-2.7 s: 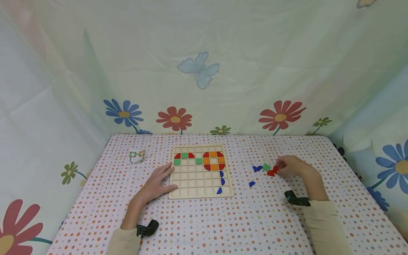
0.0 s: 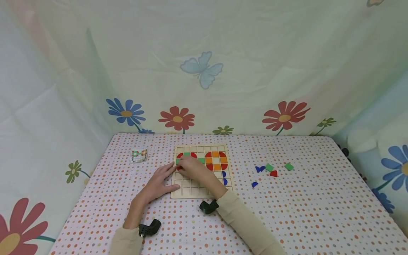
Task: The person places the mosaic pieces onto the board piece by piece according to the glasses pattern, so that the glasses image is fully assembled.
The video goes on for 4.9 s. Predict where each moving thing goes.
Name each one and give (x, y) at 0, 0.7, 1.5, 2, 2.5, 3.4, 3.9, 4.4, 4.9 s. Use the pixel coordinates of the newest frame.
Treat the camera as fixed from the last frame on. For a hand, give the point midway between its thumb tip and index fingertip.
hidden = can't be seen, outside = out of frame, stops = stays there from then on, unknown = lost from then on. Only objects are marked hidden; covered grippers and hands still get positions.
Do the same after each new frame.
green square piece: (269, 168) (269, 168) (269, 168) (269, 168) (270, 167) (267, 167) (259, 158) (221, 161) (196, 164)
right hand: (187, 172) (188, 171) (207, 161) (255, 168) (276, 170) (278, 173) (268, 162) (230, 165) (203, 167)

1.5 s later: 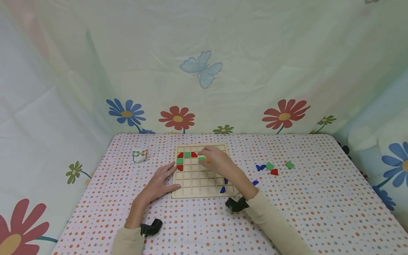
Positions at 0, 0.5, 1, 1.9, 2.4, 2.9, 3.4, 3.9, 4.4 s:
green square piece: (270, 166) (270, 166) (270, 166) (268, 166) (259, 156) (222, 160) (197, 163) (188, 167) (186, 167)
right hand: (207, 160) (256, 167) (277, 169) (279, 171) (268, 160) (230, 164) (203, 166) (195, 169) (194, 170)

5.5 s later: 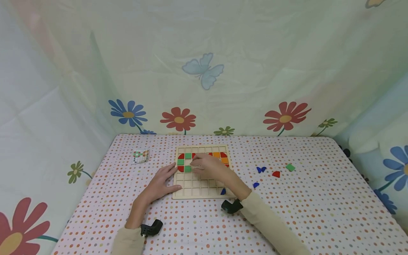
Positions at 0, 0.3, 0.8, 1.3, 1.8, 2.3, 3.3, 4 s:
red quarter-circle piece: (276, 174) (276, 174) (276, 174) (276, 174) (276, 174) (276, 173) (278, 171) (242, 158)
right hand: (200, 169) (217, 164) (235, 157) (256, 156) (280, 173) (283, 176) (284, 174) (249, 158)

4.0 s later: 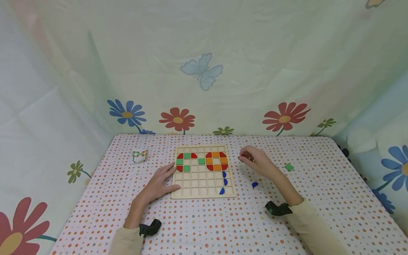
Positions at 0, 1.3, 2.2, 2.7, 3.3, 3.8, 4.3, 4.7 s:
red quarter-circle piece: (241, 158) (196, 166) stops
right hand: (248, 158) (201, 169) (201, 171) (201, 173) (234, 171) (260, 157) (285, 161) (293, 167)

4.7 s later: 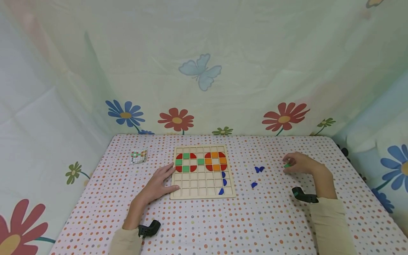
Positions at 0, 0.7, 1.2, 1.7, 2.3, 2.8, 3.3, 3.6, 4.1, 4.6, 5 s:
green square piece: (288, 166) (283, 160) (231, 160) (198, 156) (195, 162) stops
right hand: (292, 167) (292, 162) (241, 161) (207, 157) (203, 164) (201, 164) (201, 164) (201, 165) (201, 163) (230, 168) (259, 164)

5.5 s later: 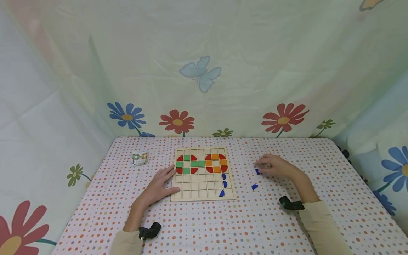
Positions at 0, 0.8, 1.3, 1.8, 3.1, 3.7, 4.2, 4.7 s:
blue semicircle piece: (258, 171) (258, 170) (258, 166) (249, 164) (216, 161) (184, 176) hidden hidden
right hand: (266, 169) (265, 172) (261, 169) (256, 166) (222, 164) (192, 180) (189, 183) (188, 183)

